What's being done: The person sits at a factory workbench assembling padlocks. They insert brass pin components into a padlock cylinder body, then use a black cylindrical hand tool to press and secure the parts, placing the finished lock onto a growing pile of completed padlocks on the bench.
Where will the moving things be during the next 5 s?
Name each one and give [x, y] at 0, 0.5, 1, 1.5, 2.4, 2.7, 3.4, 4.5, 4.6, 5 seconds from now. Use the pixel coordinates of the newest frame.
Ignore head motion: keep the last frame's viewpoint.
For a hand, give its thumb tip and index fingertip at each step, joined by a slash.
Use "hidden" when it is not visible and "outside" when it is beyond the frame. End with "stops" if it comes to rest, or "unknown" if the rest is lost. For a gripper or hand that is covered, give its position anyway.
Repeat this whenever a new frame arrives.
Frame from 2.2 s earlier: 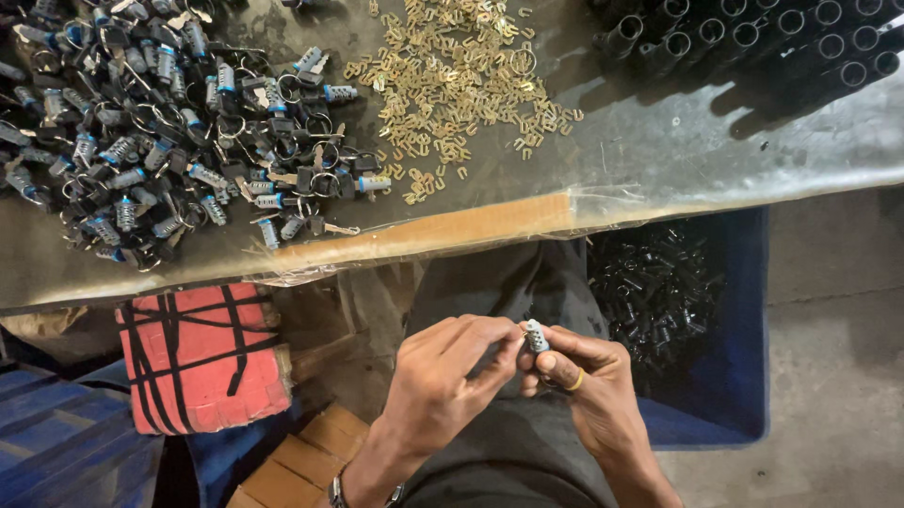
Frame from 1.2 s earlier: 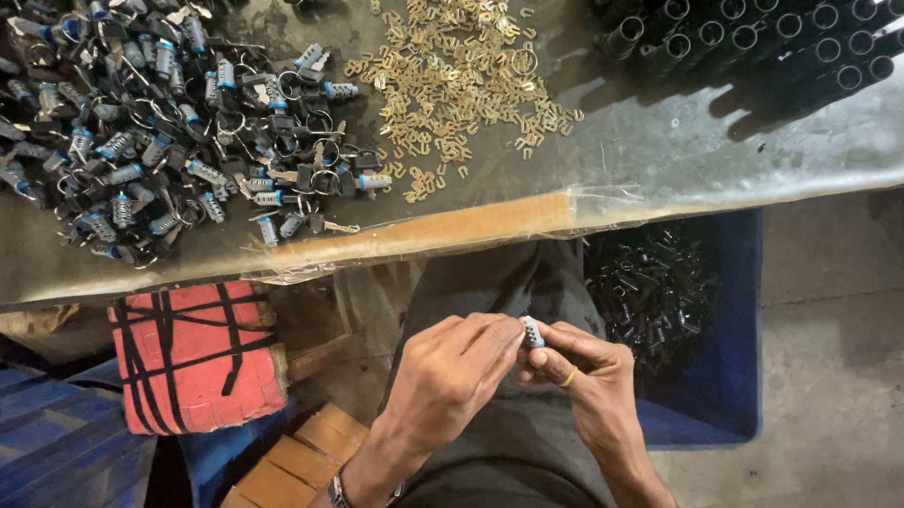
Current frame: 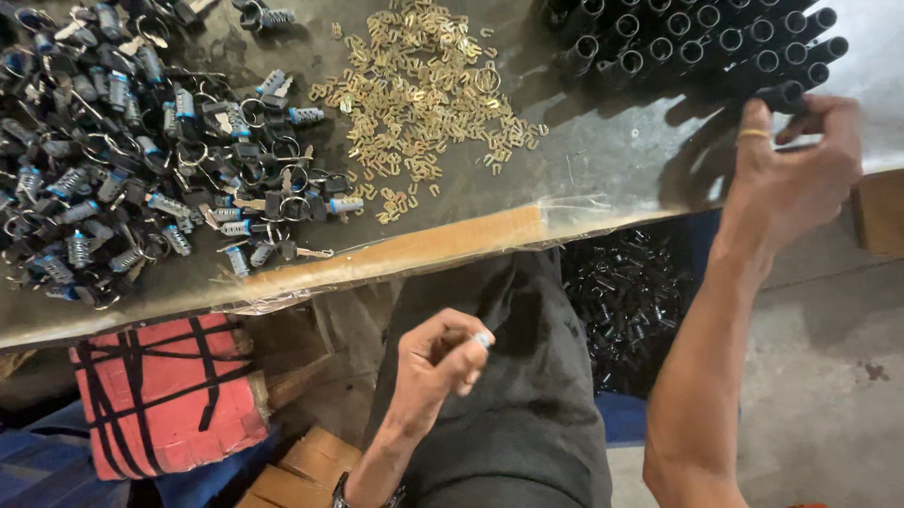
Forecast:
silver and blue lock cylinder with keys: [480, 343] [491, 351] [529, 377] [543, 383] hidden hidden hidden hidden hidden hidden
silver and blue lock cylinder with keys: [343, 206] [343, 206] [343, 206] [343, 206] [333, 205] [464, 291] [538, 333] [518, 341] stops
black tubular lock housing: [777, 97] [643, 322] [562, 383] [567, 385] hidden hidden hidden hidden hidden hidden
left hand: [479, 346]/[483, 342] [474, 354]/[516, 346] [511, 385]/[524, 419] [518, 401]/[501, 403] [331, 215]/[330, 191] [441, 306]/[437, 269] [413, 273]/[373, 221] [490, 350]/[489, 341] [489, 348]/[489, 341] [490, 346]/[486, 333]
right hand: [753, 124]/[799, 117] [675, 335]/[675, 308] [606, 366]/[590, 354] [594, 359]/[586, 358] [615, 315]/[619, 290] [514, 341]/[499, 285] [544, 343]/[517, 343] [532, 344]/[511, 349] stops

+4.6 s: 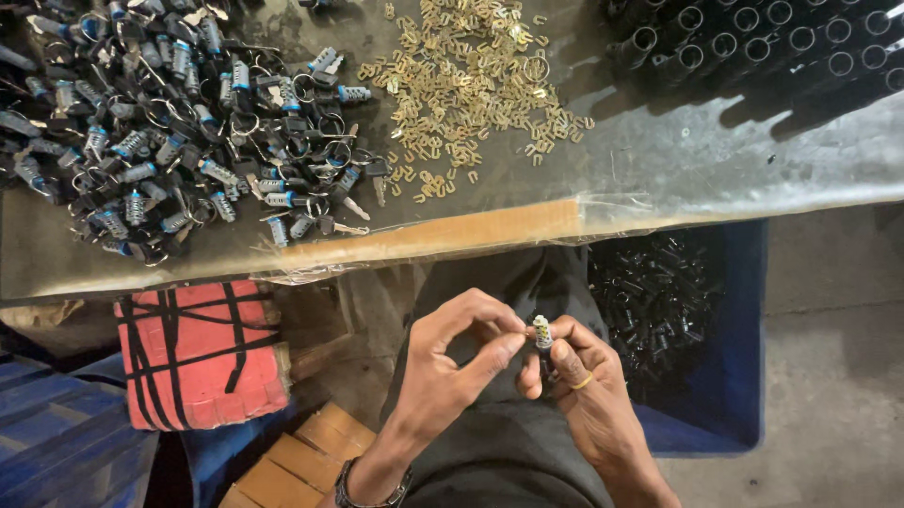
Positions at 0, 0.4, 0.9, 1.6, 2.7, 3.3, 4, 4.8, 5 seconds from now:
silver and blue lock cylinder with keys: [542, 336] [543, 337] [542, 342] [509, 357] [521, 328] [540, 356] [557, 371] hidden hidden
black tubular lock housing: [818, 78] [818, 78] [818, 78] [818, 78] [652, 309] [596, 346] [590, 374] hidden hidden
left hand: [513, 338]/[514, 332] [515, 337]/[512, 323] [525, 345]/[520, 333] [513, 367]/[516, 349] [502, 330]/[542, 322] [517, 359]/[535, 399] [530, 387]/[516, 383] [380, 183]/[375, 155] [385, 183]/[368, 165]
right hand: [558, 340]/[534, 343] [560, 343]/[540, 347] [555, 352]/[540, 349] [690, 272]/[692, 270] [640, 328]/[644, 296] [629, 355]/[603, 332] [594, 362]/[602, 355] [652, 314]/[657, 296] [577, 333]/[551, 314]

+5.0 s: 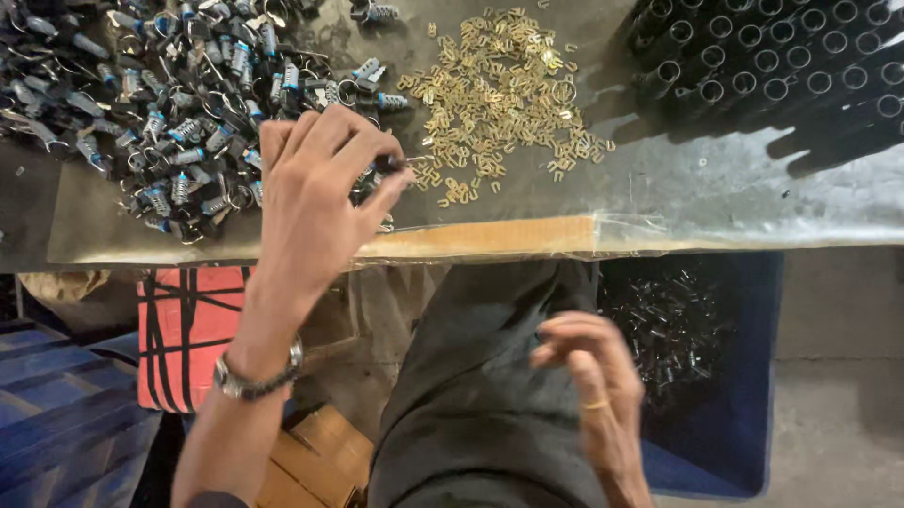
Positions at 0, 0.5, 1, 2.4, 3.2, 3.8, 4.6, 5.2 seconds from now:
silver and blue lock cylinder with keys: [384, 168] [585, 334] [603, 345] [567, 342] [553, 341] [552, 352] [505, 321] [531, 335]
black tubular lock housing: [879, 135] [879, 135] [879, 135] [879, 135] [879, 135] [879, 135] [886, 139] [787, 314]
left hand: [413, 185]/[399, 167] [500, 293]/[483, 232] [487, 274]/[480, 265] [537, 340]/[541, 330] [536, 341]/[532, 328] [537, 350]/[534, 332] [506, 323]/[512, 319] [505, 329]/[547, 322]
right hand: [584, 347]/[559, 328] [576, 338]/[549, 320] [578, 360]/[544, 334] [586, 343]/[543, 344] [556, 360]/[559, 345] [555, 373]/[557, 353] [861, 171]/outside [782, 342]/[783, 289]

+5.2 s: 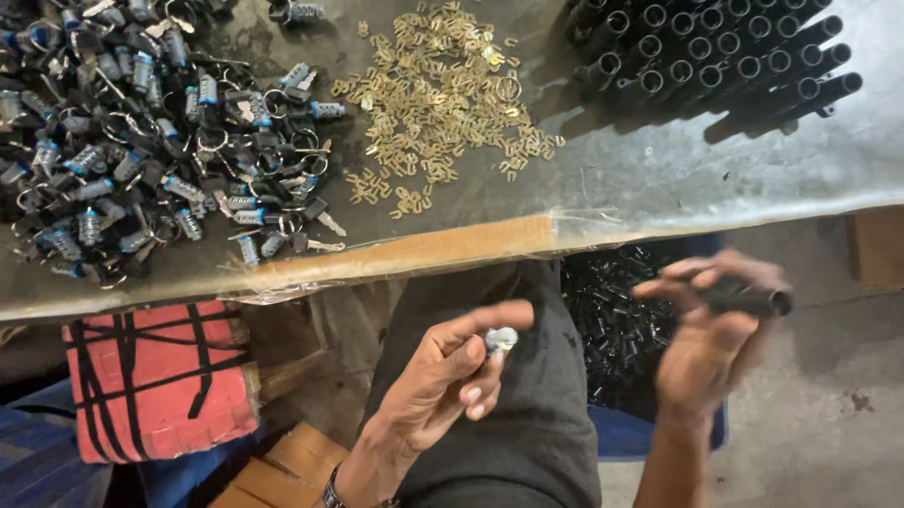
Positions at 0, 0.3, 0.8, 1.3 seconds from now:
silver and blue lock cylinder with keys: [500, 340] [498, 351] [522, 358] [533, 367]
black tubular lock housing: [742, 299] [610, 340] [561, 361] [569, 367]
left hand: [474, 338]/[515, 324] [466, 348]/[475, 391] [501, 366]/[513, 395] [517, 376]/[505, 387]
right hand: [737, 323]/[733, 269] [616, 341]/[602, 317] [582, 360]/[568, 341] [575, 362]/[576, 349]

